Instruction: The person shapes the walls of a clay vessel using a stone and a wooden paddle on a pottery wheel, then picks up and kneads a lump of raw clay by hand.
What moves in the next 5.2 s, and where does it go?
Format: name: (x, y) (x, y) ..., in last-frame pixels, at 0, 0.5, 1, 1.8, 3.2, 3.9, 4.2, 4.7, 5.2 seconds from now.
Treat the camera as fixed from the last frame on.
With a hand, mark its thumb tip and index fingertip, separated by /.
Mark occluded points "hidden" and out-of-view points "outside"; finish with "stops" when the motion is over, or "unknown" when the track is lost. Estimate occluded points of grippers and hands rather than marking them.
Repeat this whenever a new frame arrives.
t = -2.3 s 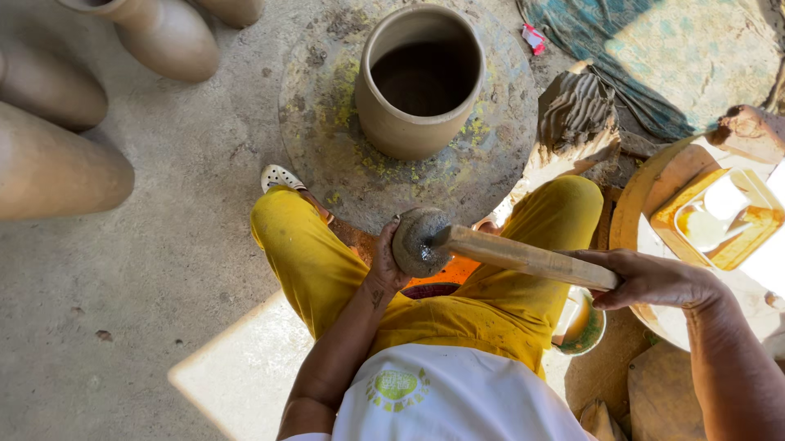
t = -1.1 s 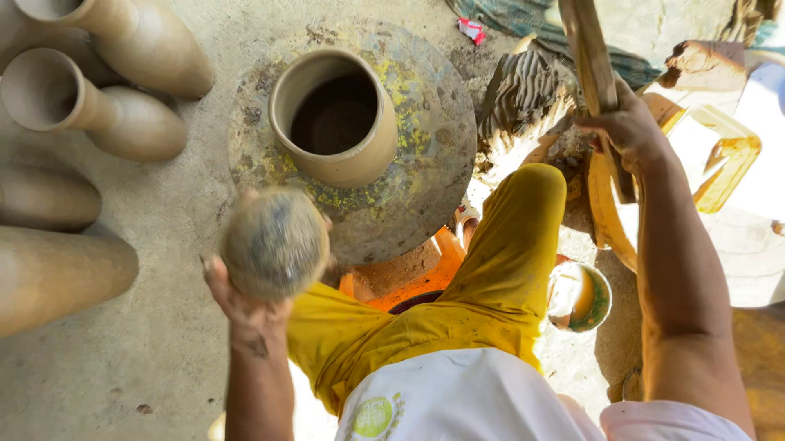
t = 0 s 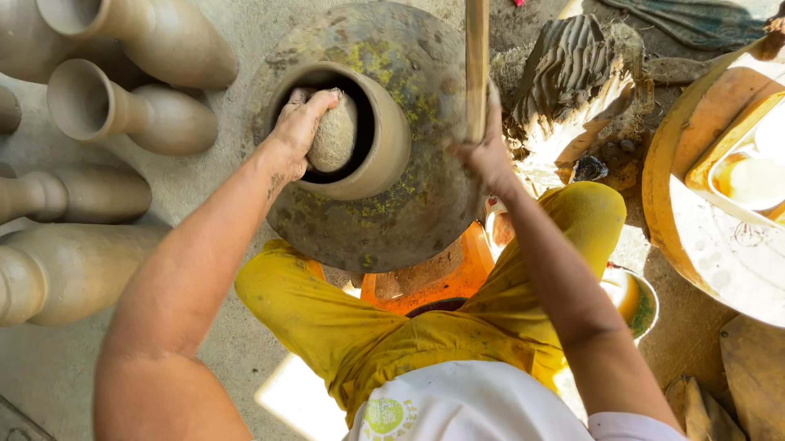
round grey stone: (331, 131) (346, 149) (345, 158) (346, 156) (347, 154) (344, 162) (349, 166) (345, 159) (353, 159)
wooden paddle: (477, 86) (447, 149) (419, 146) (501, 113) (404, 147) (402, 154) (404, 167) (517, 102) (406, 156)
wide-mouthed clay vessel: (337, 131) (326, 147) stops
round pottery wheel: (372, 137) (365, 143) stops
left hand: (331, 100)/(326, 101) (342, 103)/(359, 117) (346, 107)/(356, 124) (347, 112)/(356, 130) (348, 113)/(356, 125) (348, 121)/(355, 130) (358, 126)/(371, 144) (351, 116)/(359, 124) (357, 120)/(373, 138)
right hand: (451, 153)/(489, 89) (423, 207)/(448, 153) (427, 217)/(436, 172) (435, 204)/(441, 179) (428, 210)/(430, 165) (430, 218)/(435, 166) (418, 223)/(428, 182) (434, 192)/(439, 164) (418, 230)/(427, 167)

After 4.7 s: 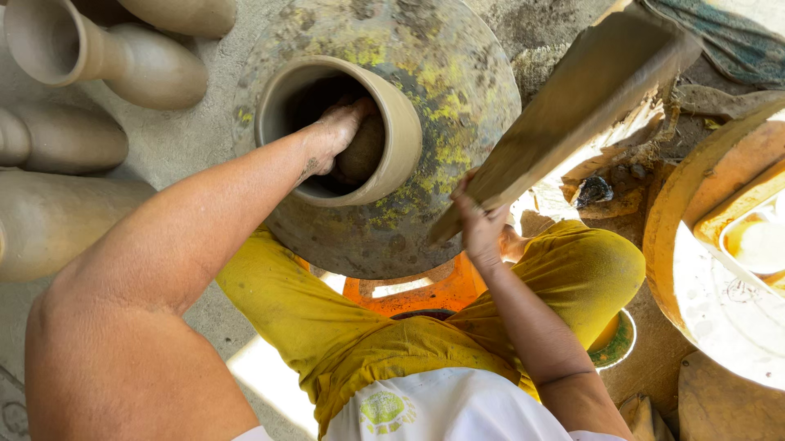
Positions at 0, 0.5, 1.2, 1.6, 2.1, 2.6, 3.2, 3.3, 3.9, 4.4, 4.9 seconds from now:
round grey stone: (359, 152) (368, 155) (360, 156) (362, 160) (372, 150) (375, 155) stops
wooden paddle: (558, 123) (425, 159) (504, 129) (537, 137) (450, 125) (481, 155) (429, 162) (442, 151) (469, 137) (428, 160) (466, 154)
left hand: (373, 107)/(379, 113) (380, 114)/(392, 133) (373, 115)/(374, 110) (375, 120)/(380, 127) (384, 105)/(384, 109) (383, 115)/(388, 124) (386, 113)/(386, 116) (392, 119)/(393, 115) (385, 110)/(382, 112) (388, 109)/(382, 115) (389, 120)/(391, 116)
right hand: (449, 203)/(460, 174) (425, 237)/(447, 174) (449, 209)/(468, 178) (442, 215)/(453, 192) (443, 207)/(463, 161) (438, 227)/(473, 167) (438, 229)/(451, 182) (443, 229)/(462, 176) (439, 214)/(467, 168) (436, 228)/(454, 178) (432, 225)/(466, 174)

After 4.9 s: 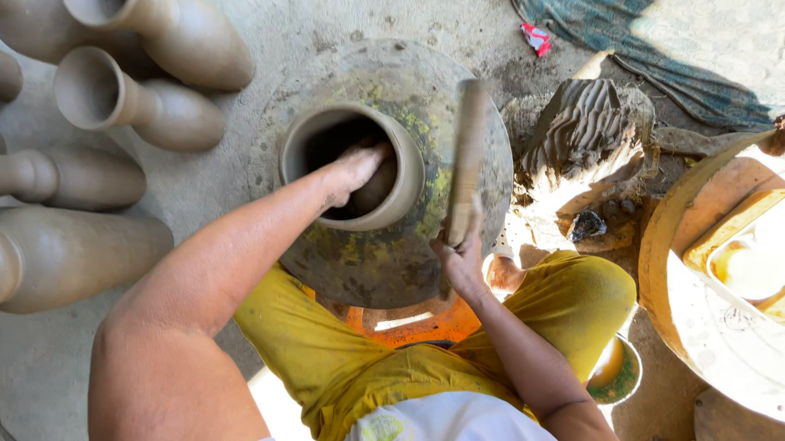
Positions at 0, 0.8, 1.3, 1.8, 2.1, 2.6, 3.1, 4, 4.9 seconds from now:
wooden paddle: (464, 178) (428, 189) (471, 183) (431, 178) (425, 188) (461, 188) (425, 191) (425, 193) (452, 185)
left hand: (392, 148)/(393, 145) (394, 142)/(393, 156) (383, 138)/(384, 149) (383, 135)/(382, 140) (387, 145)/(388, 159) (381, 144)/(383, 153) (390, 154)/(393, 167) (388, 148)/(385, 161) (383, 139)/(384, 156)
right hand: (434, 245)/(464, 196) (428, 256)/(447, 209) (430, 246)/(449, 196) (437, 251)/(456, 196) (420, 262)/(445, 199) (432, 247)/(447, 195) (417, 260)/(441, 198) (427, 259)/(449, 203) (433, 248)/(456, 193)

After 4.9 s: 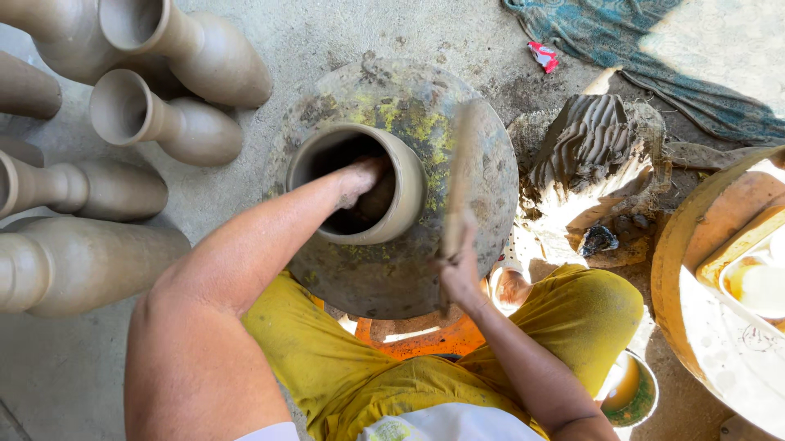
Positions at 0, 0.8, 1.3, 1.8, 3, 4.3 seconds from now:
round grey stone: (374, 197) (378, 195) (380, 195) (380, 196) (376, 194) (379, 176)
wooden paddle: (457, 196) (464, 179) (431, 200) (438, 204) (464, 190) (434, 179)
left hand: (391, 153)/(392, 169) (392, 154)/(394, 162) (395, 161)/(398, 176) (396, 161)/(398, 177) (401, 158)/(403, 169) (382, 151)/(384, 144)

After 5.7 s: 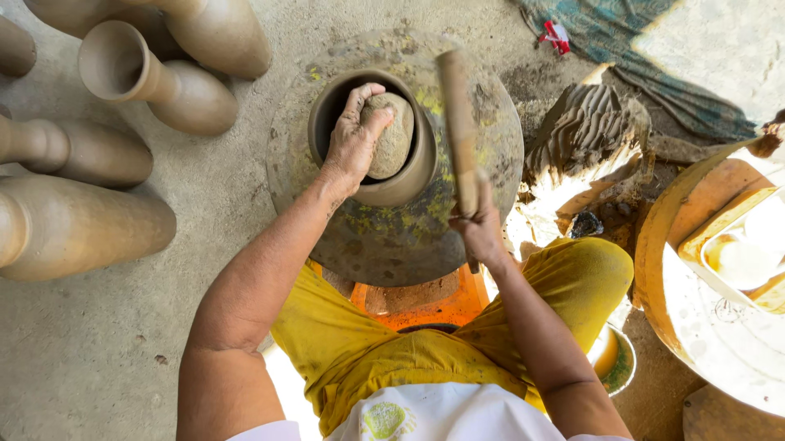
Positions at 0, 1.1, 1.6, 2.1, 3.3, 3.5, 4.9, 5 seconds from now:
wooden paddle: (461, 145) (436, 142) (447, 152) (476, 155) (471, 146) (440, 150) (468, 159) (445, 155)
left hand: (389, 112)/(386, 93) (396, 106)/(373, 89) (399, 114)/(377, 112) (395, 117)/(380, 113) (397, 118)/(381, 109) (401, 114)/(386, 111) (404, 120)/(386, 112) (406, 120)/(387, 111)
right hand: (450, 219)/(466, 173) (448, 214)/(460, 152) (459, 231)/(472, 175) (449, 229)/(468, 175) (446, 218)/(468, 170) (442, 225)/(459, 163) (460, 224)/(476, 176) (461, 227)/(469, 173)

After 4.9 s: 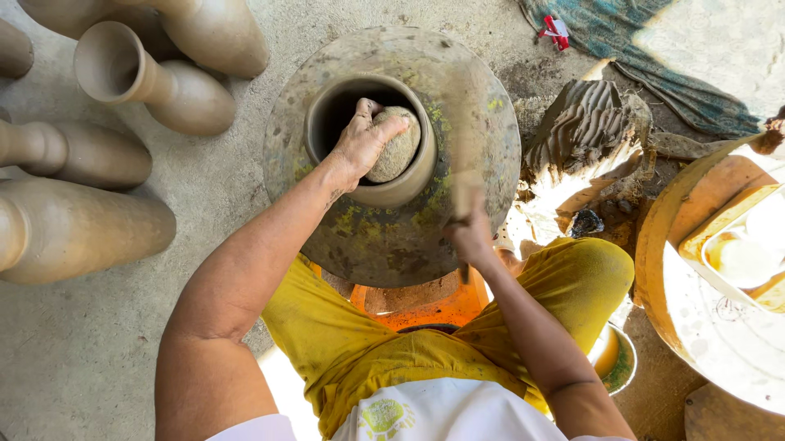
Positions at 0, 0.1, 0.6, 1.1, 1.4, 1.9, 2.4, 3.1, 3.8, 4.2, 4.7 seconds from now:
wooden paddle: (465, 159) (442, 155) (481, 147) (454, 151) (447, 152) (445, 135) (479, 147) (445, 129) (462, 130) (484, 133) (449, 147)
right hand: (457, 225)/(472, 176) (458, 228)/(466, 174) (447, 225)/(468, 176) (452, 229)/(467, 183) (444, 226)/(461, 177) (449, 220)/(466, 163) (458, 223)/(477, 173) (454, 212)/(470, 155) (462, 211)/(471, 165) (456, 212)/(467, 167) (465, 225)/(474, 169)

